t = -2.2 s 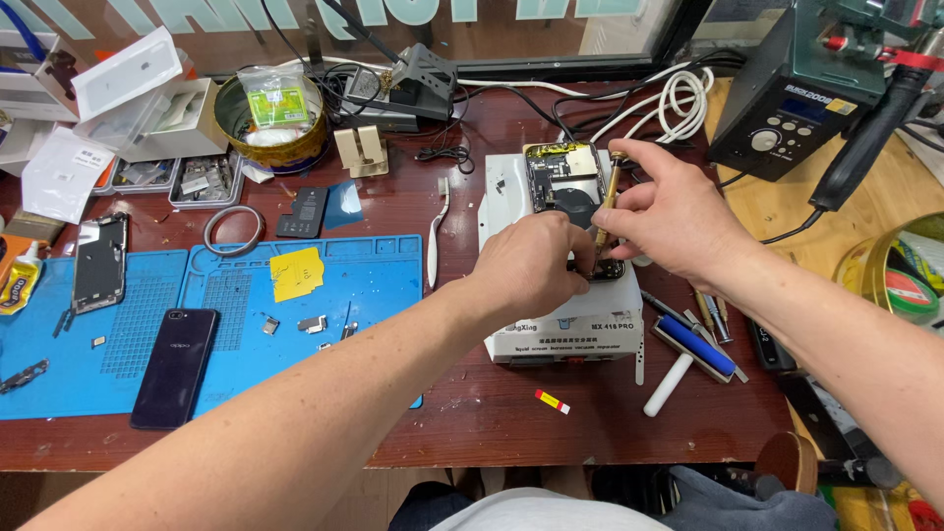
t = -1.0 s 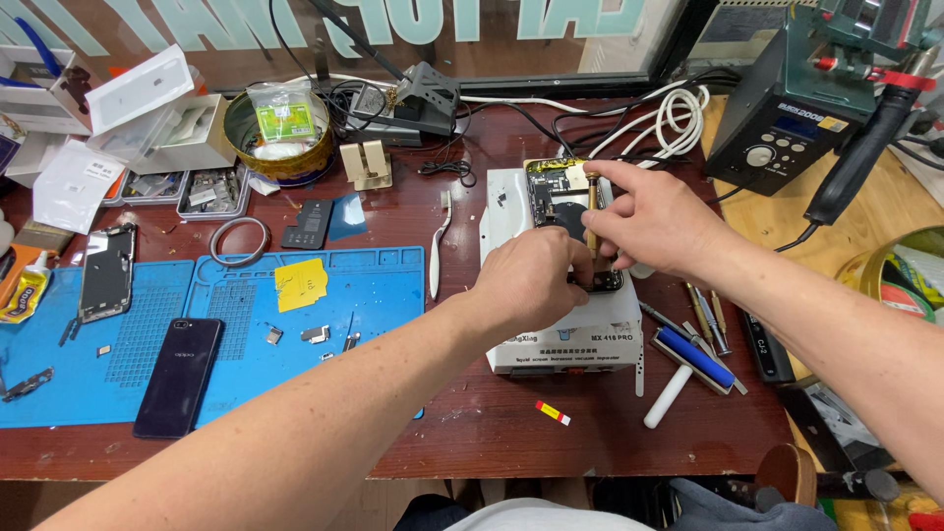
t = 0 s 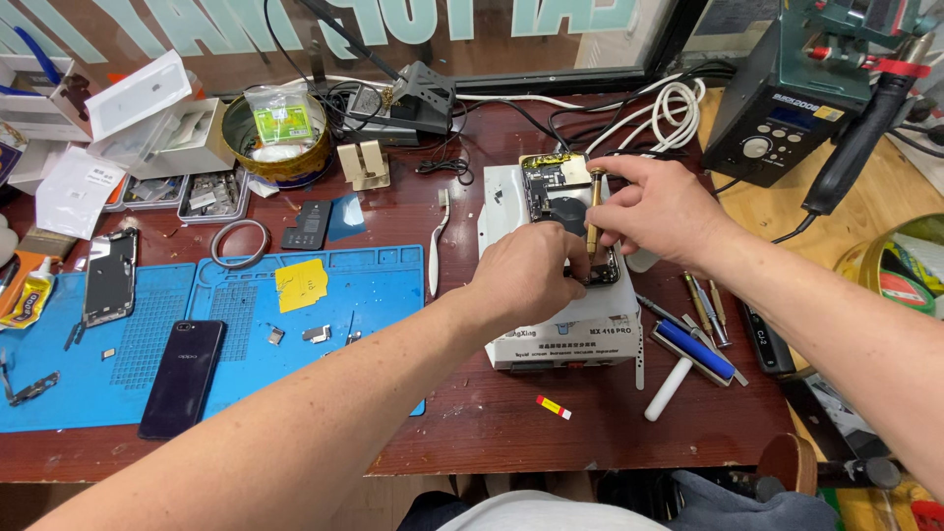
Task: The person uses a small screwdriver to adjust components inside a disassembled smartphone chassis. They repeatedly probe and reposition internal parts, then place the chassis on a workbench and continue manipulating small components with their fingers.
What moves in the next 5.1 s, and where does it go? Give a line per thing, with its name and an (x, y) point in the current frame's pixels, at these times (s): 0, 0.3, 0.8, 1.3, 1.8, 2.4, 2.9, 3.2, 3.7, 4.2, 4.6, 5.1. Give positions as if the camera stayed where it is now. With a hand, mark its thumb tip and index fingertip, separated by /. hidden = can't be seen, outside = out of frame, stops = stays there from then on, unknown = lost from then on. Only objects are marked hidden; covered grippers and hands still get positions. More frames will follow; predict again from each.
gold precision screwdriver: (594, 212) (594, 211) (593, 212) (591, 212) (592, 213) (591, 215) (591, 216) (593, 216) (599, 203) (583, 172) (447, 250) (441, 252)
left hand: (575, 298)/(579, 281) (580, 299)/(583, 280) (584, 296)/(587, 279) (585, 292)/(586, 274) (586, 292)/(586, 277) (584, 294)/(583, 278) (584, 296)/(585, 280) (584, 297)/(587, 276) (586, 296)/(593, 267) (440, 254)/(438, 255) (337, 305)/(339, 295) (360, 293)/(367, 281)
right hand: (590, 218)/(583, 170) (584, 215)/(582, 168) (583, 212)/(579, 176) (587, 212)/(576, 169) (582, 218)/(581, 168) (582, 218)/(579, 177) (585, 214)/(576, 177) (586, 214)/(579, 176) (592, 200)/(585, 159) (612, 152)/(587, 166) (441, 248)/(450, 239) (431, 257)/(445, 242)

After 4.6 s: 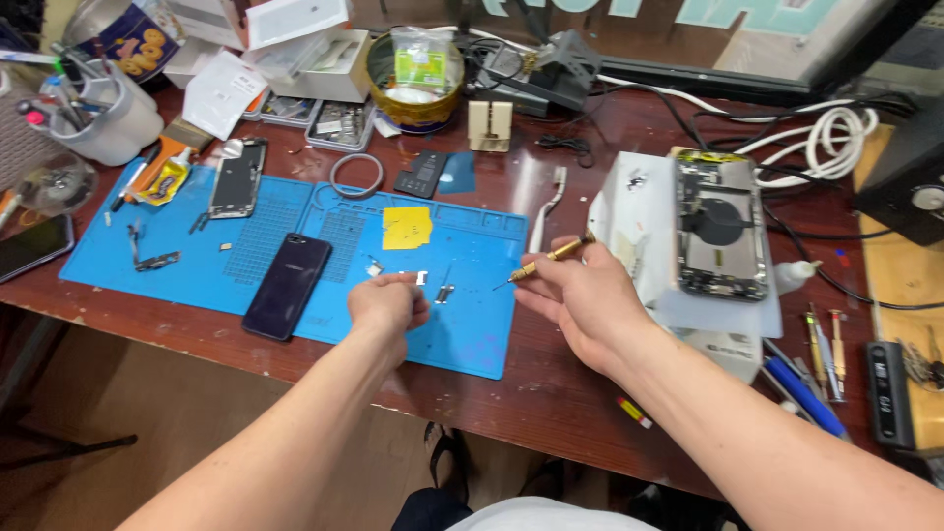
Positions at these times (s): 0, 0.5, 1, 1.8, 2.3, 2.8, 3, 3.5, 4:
gold precision screwdriver: (546, 260) (527, 259) (525, 202) (783, 150) (851, 136) (807, 151) (810, 154) (808, 167) (874, 161)
left hand: (418, 289)/(420, 279) (443, 282)/(450, 272) (474, 241)/(464, 221) (718, 199)/(680, 181) (796, 182)/(754, 165) (770, 189)/(733, 172) (764, 196)/(725, 185) (749, 209)/(720, 210) (774, 231)/(738, 234)
right hand: (541, 257)/(549, 249) (517, 262)/(531, 250) (528, 191)/(531, 196) (802, 135)/(800, 134) (877, 120)/(865, 119) (830, 136)/(826, 131) (826, 141)/(820, 138) (825, 150)/(815, 150) (866, 158)/(904, 136)

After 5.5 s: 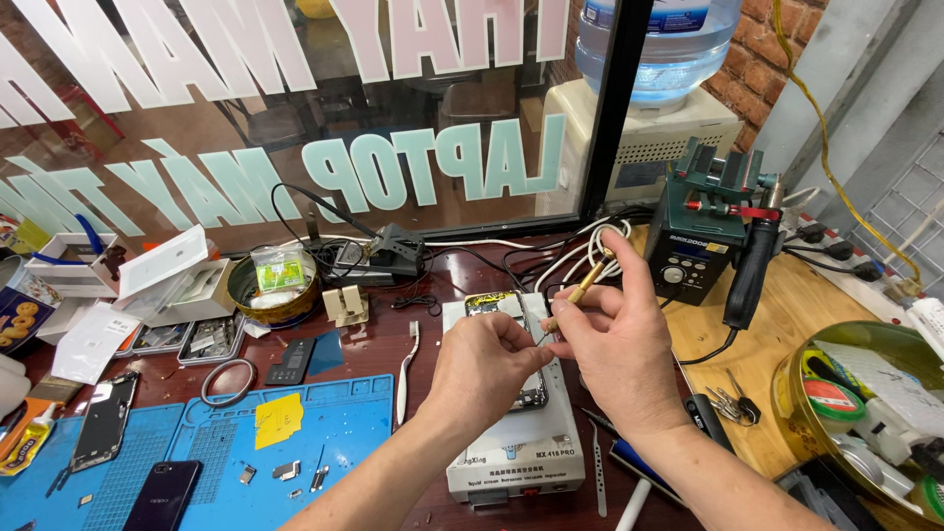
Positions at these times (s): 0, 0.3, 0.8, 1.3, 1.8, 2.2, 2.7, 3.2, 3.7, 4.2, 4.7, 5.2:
gold precision screwdriver: (581, 289) (583, 291) (583, 293) (586, 299) (584, 299) (584, 302) (604, 315) (610, 346) (584, 345) (577, 346) stops
left hand: (550, 353)/(527, 361) (551, 355)/(527, 360) (555, 352)/(533, 360) (551, 352)/(532, 358) (535, 355)/(531, 352) (534, 355)/(531, 351) (511, 350)/(512, 325) (471, 383)/(471, 380) (465, 408)/(474, 409) (480, 395)/(479, 403) (486, 382)/(485, 391) (493, 376)/(490, 384)
right hand: (559, 300)/(604, 235) (561, 307)/(609, 233) (567, 304)/(615, 240) (568, 306)/(614, 253) (565, 307)/(610, 252) (565, 306)/(614, 254) (586, 321)/(639, 274) (598, 347)/(640, 309) (568, 347)/(616, 310) (559, 352)/(609, 314) stops

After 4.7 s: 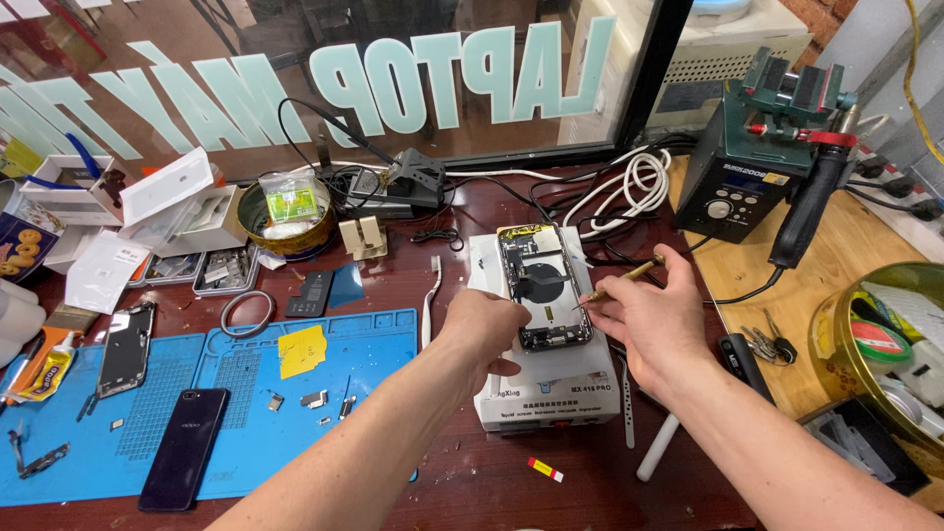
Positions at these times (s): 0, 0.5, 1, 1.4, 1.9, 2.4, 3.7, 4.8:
gold precision screwdriver: (622, 279) (621, 279) (620, 276) (616, 277) (613, 279) (615, 276) (629, 260) (618, 254)
open smartphone chassis: (543, 286) (543, 286) (546, 282) (550, 279) (552, 279) (551, 279) (557, 260) (556, 266)
left hand: (526, 314)/(523, 323) (534, 308)/(528, 316) (524, 311)/(528, 312) (529, 300)/(531, 302) (542, 316)/(542, 301) (544, 326)/(544, 309) (543, 322)/(550, 288) (542, 329)/(549, 291)
right hand: (608, 284)/(655, 249) (604, 282)/(654, 247) (606, 273)/(655, 246) (602, 272)/(649, 245) (600, 278)/(645, 249) (602, 272)/(649, 245) (610, 265)/(659, 220) (606, 267)/(644, 205)

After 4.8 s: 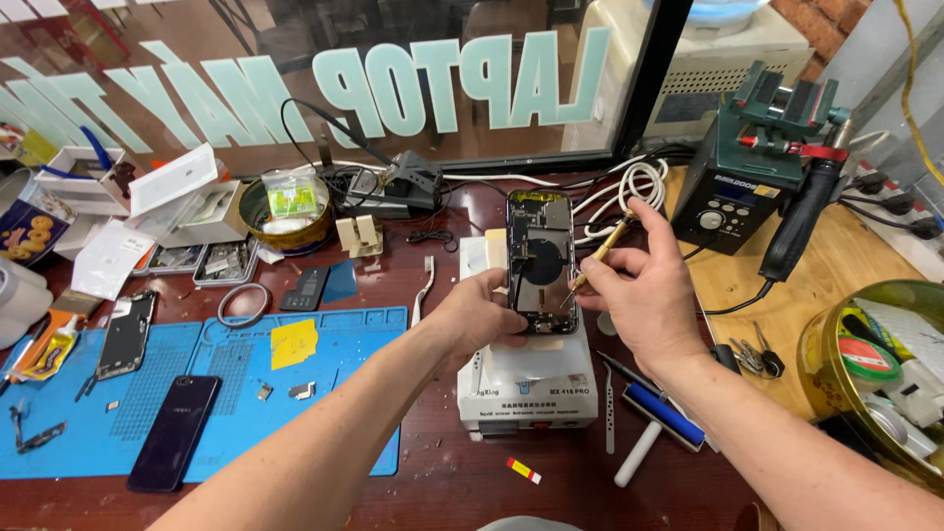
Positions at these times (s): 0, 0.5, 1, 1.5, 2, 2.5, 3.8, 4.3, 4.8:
gold precision screwdriver: (600, 252) (571, 268) (561, 273) (558, 275) (553, 276) (542, 272) stops
right hand: (587, 264)/(628, 204) (561, 281)/(590, 214) (551, 285)/(573, 215) (549, 289)/(569, 221) (545, 291)/(561, 222) (531, 298)/(540, 223) (534, 278)/(536, 227) (534, 277)/(533, 228) (538, 275)/(538, 222)

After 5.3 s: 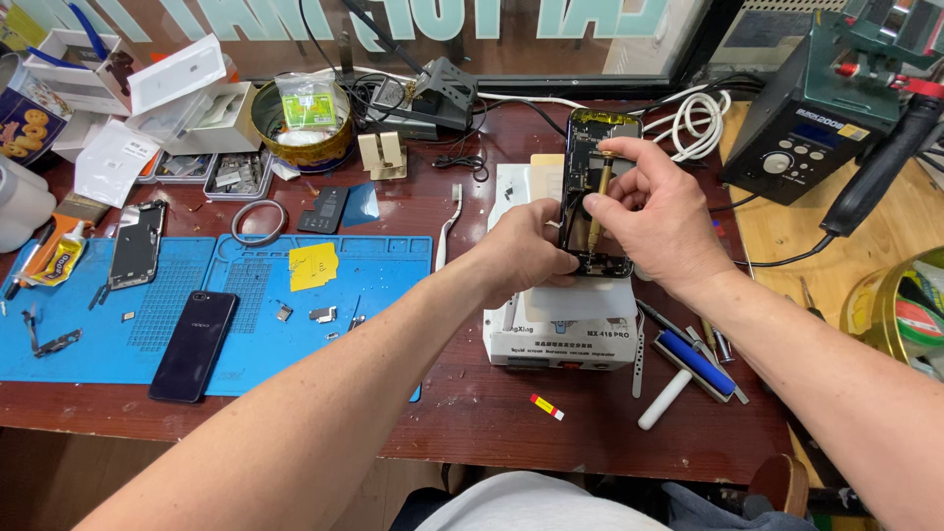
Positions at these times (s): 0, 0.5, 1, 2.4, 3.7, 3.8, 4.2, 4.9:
gold precision screwdriver: (599, 205) (596, 202) (646, 181) (636, 210) (625, 204) (623, 203) (625, 206) (679, 174)
right hand: (589, 202)/(600, 146) (589, 204)/(598, 145) (641, 176)/(667, 117) (633, 205)/(659, 152) (618, 207)/(636, 149) (619, 207)/(633, 146) (616, 212)/(635, 150) (675, 179)/(699, 134)

